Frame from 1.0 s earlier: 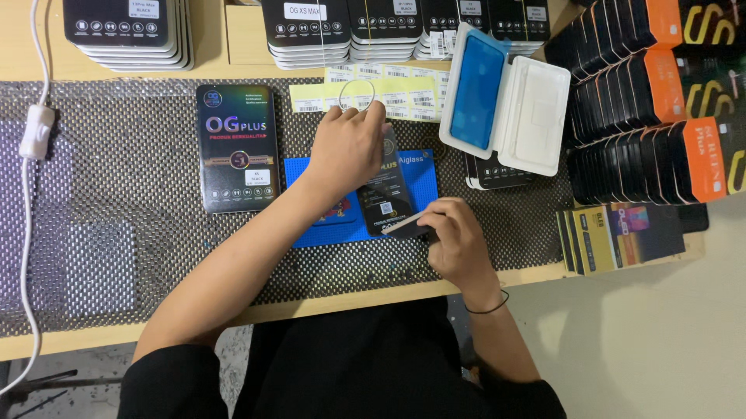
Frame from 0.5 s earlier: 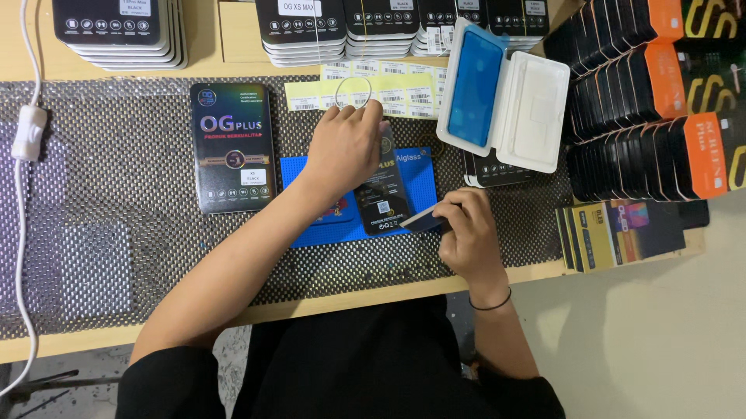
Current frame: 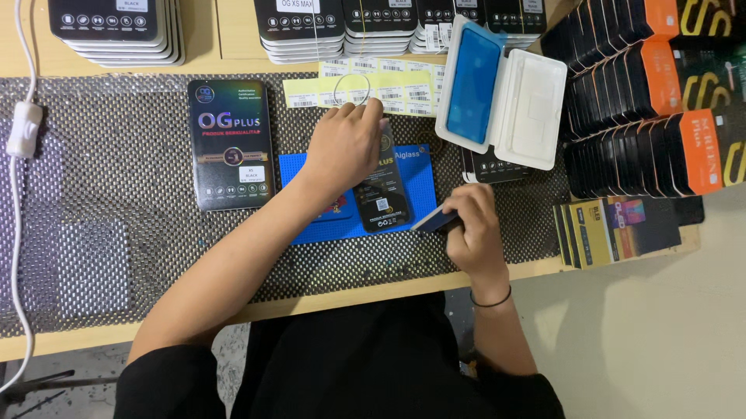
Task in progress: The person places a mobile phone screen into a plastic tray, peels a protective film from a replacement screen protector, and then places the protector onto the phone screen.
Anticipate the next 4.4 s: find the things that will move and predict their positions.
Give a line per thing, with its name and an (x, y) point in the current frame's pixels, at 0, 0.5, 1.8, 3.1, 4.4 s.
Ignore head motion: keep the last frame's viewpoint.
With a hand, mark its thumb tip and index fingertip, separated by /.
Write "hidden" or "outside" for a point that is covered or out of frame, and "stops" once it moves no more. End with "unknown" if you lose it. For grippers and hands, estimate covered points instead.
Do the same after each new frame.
black squeegee card with white felt edge: (436, 221) (435, 225) (417, 224) stops
clear printed protective film: (379, 177) (379, 177) (381, 177) (386, 198) (397, 188)
left hand: (382, 123)/(374, 120) (383, 124)/(375, 122) (386, 122)/(379, 116) (421, 129)/(405, 134) (434, 143)/(428, 158)
right hand: (469, 225)/(446, 217) (447, 218)/(440, 225) (420, 215)/(424, 232) (427, 218)/(427, 230) (422, 209)/(417, 233)

